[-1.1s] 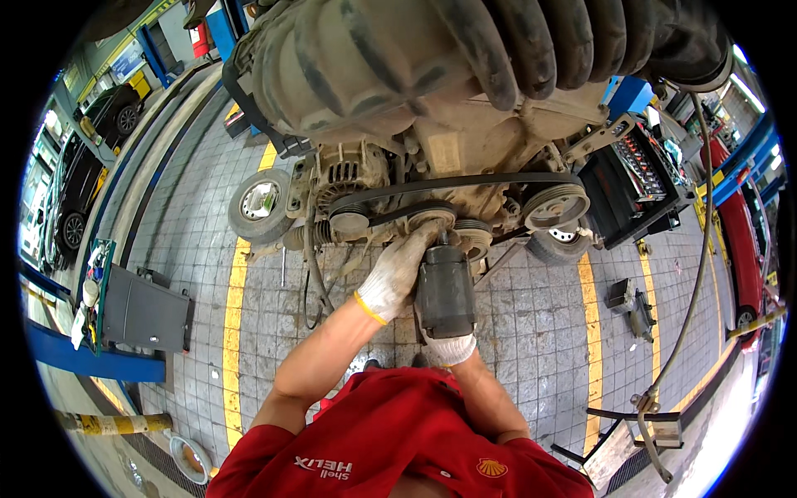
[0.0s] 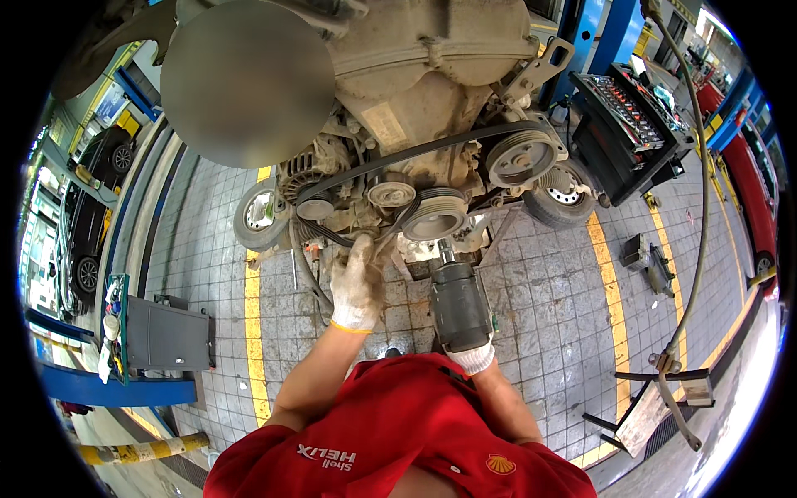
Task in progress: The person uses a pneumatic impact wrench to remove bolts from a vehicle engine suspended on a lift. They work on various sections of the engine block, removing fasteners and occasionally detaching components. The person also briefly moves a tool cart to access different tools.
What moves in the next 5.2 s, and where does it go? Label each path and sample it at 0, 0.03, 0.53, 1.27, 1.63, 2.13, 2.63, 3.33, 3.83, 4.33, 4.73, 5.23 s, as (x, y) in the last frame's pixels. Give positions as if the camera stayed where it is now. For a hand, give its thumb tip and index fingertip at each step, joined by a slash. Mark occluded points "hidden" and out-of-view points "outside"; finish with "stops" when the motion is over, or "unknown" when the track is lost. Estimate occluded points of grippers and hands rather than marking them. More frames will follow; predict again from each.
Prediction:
black pneumatic impact wrench: (460, 303) (460, 303) (481, 308) (495, 331) (511, 384) (516, 399) (493, 387) (482, 374) (445, 334) (410, 264) (417, 252) (422, 261)
black serpentine belt: (411, 152) (409, 153) (406, 312) (438, 269) (419, 308) (444, 229) (424, 198) (456, 229) stops
left hand: (364, 236)/(367, 225) (363, 238)/(366, 228) (389, 231)/(373, 223) (415, 283)/(406, 274) (420, 264)/(418, 284) (411, 222)/(411, 233) (429, 199)/(434, 206) (452, 244)/(450, 254) (458, 266)/(462, 289) (393, 206)/(407, 209) (389, 190)/(411, 194) (392, 216)/(374, 179)
right hand: (435, 316)/(437, 293) (436, 317)/(439, 294) (456, 323)/(460, 305) (475, 337)/(477, 323) (487, 381)/(501, 368) (497, 395)/(507, 389) (479, 380)/(486, 375) (471, 366)/(479, 359) (425, 338)/(442, 310) (387, 280)/(398, 249) (394, 278)/(402, 246) (395, 281)/(405, 250)

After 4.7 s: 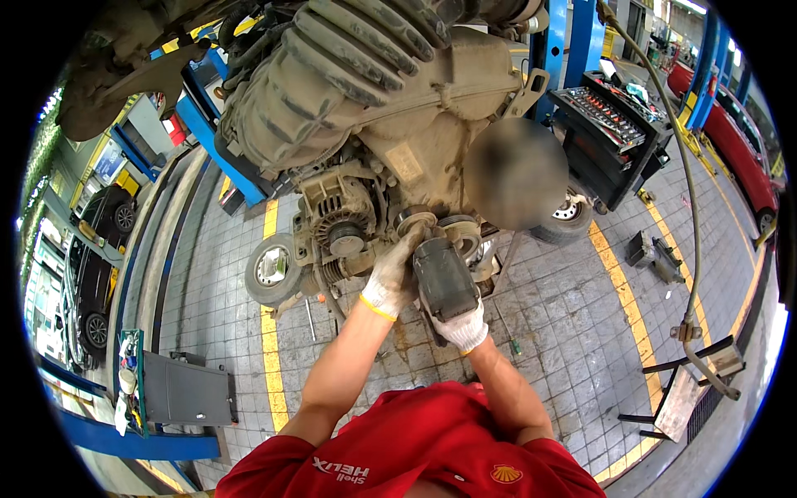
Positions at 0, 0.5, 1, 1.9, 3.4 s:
black pneumatic impact wrench: (443, 276) (448, 285) (451, 286) (482, 399) (490, 396)
small metal idler pulley: (417, 222) (417, 222) (422, 228) (481, 340) hidden
left hand: (413, 222)/(432, 224) (418, 246)/(398, 214) (415, 243)/(406, 212) (473, 318)/(481, 325) (488, 317)/(495, 328)
right hand: (424, 305)/(428, 274) (426, 307)/(432, 277) (429, 305)/(431, 278) (481, 392)/(493, 364) (483, 391)/(490, 380)

